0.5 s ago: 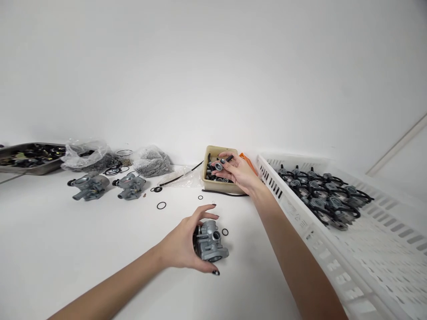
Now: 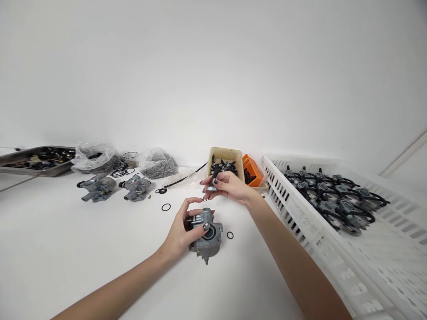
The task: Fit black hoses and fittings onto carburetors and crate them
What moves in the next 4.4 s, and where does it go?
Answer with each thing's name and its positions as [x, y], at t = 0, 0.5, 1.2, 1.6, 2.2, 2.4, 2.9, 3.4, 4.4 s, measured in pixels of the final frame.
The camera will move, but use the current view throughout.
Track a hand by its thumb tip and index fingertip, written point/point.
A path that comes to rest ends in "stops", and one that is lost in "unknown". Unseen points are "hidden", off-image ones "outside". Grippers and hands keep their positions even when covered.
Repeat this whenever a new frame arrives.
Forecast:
gray metal carburetor: [206, 236] [203, 234] [203, 235] [203, 236] [202, 236] [202, 236] [202, 235] [201, 234] [202, 226]
metal cap with black elbow fitting: [213, 182] [204, 190] [203, 191] [202, 191] [202, 190] [201, 190] [200, 191] [201, 192] [203, 189]
left hand: [208, 226]/[201, 203] [202, 220]/[194, 194] [200, 218]/[194, 194] [200, 219]/[195, 194] [198, 219]/[195, 194] [198, 218]/[195, 193] [196, 217]/[194, 193] [196, 216]/[194, 193] [211, 235]/[204, 199]
right hand: [212, 182]/[204, 184] [200, 197]/[192, 199] [198, 199]/[195, 203] [198, 199]/[196, 202] [198, 196]/[196, 200] [197, 189]/[197, 196] [194, 189]/[195, 196] [197, 187]/[193, 187] [201, 185]/[202, 178]

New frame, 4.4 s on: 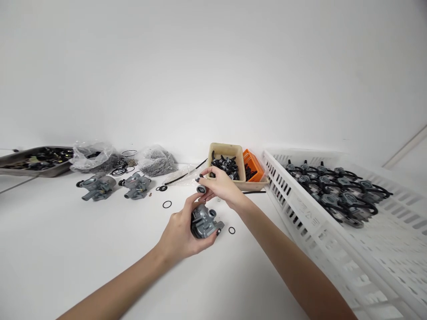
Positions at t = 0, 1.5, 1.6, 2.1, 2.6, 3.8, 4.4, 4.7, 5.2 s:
left hand: [212, 231]/[204, 195] [210, 221]/[202, 194] [211, 221]/[201, 193] [212, 227]/[203, 189] [213, 229]/[207, 194] [215, 232]/[204, 195] [214, 235]/[203, 194] [214, 230]/[204, 195] [214, 229]/[204, 192]

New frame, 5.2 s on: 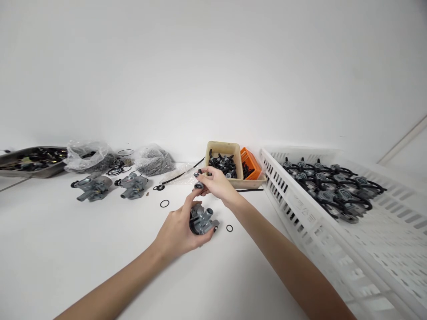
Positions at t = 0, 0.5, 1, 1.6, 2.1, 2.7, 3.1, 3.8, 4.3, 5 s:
gray metal carburetor: [201, 220] [200, 219] [200, 218] [202, 218] [202, 212] [201, 224] [199, 222] [199, 226] [199, 228] [200, 230]
left hand: [212, 227]/[202, 191] [211, 225]/[203, 193] [211, 225]/[203, 191] [198, 204]/[195, 190] [196, 201]/[198, 199] [201, 210]/[202, 193] [197, 205]/[200, 191] [198, 208]/[202, 190] [198, 211]/[202, 189] [199, 215]/[201, 188]
right hand: [197, 175]/[198, 173] [198, 178]/[200, 176] [199, 177]/[201, 176] [202, 174]/[198, 174] [204, 177]/[199, 174] [196, 184]/[193, 181] [191, 185]/[198, 186] [191, 191]/[198, 189] [194, 196]/[201, 191] [195, 196]/[198, 192]

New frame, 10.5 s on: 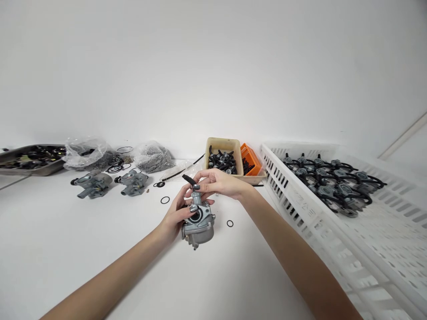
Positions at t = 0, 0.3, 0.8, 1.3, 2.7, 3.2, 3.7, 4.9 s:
gray metal carburetor: [198, 223] [198, 225] [199, 226] [199, 224] [195, 231] [175, 256] [170, 258] [182, 249]
metal cap with black elbow fitting: [191, 183] [193, 185] [194, 186] [194, 185] [196, 189] [197, 201] [197, 204] [199, 200]
left hand: [195, 209]/[199, 183] [196, 211]/[199, 183] [196, 210]/[200, 183] [196, 210]/[199, 183] [187, 214]/[208, 185] [168, 218]/[209, 229] [170, 218]/[206, 226] [179, 217]/[215, 202]
right hand: [194, 190]/[194, 188] [202, 195]/[188, 187] [201, 198]/[187, 187] [197, 198]/[181, 184] [201, 199]/[181, 175] [198, 214]/[183, 210] [197, 215]/[184, 214] [193, 214]/[186, 211]

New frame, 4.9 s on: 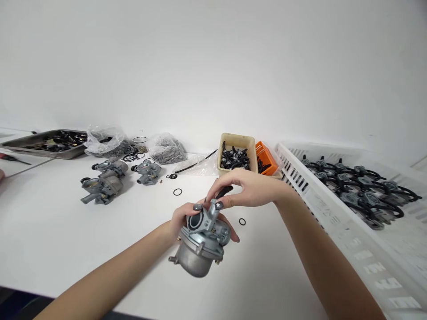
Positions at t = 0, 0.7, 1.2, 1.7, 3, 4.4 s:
gray metal carburetor: [202, 242] [231, 153] [235, 140] [220, 135] [226, 146] [230, 148]
metal cap with black elbow fitting: [221, 195] [222, 100] [243, 101] [248, 94] [293, 121] [286, 128]
left hand: [202, 209]/[235, 198] [249, 138]/[208, 96] [228, 114]/[198, 98] [237, 138]/[226, 123] [260, 166]/[231, 127] [257, 164]/[229, 126]
right hand: [216, 208]/[206, 204] [241, 176]/[231, 115] [220, 144]/[237, 114] unknown

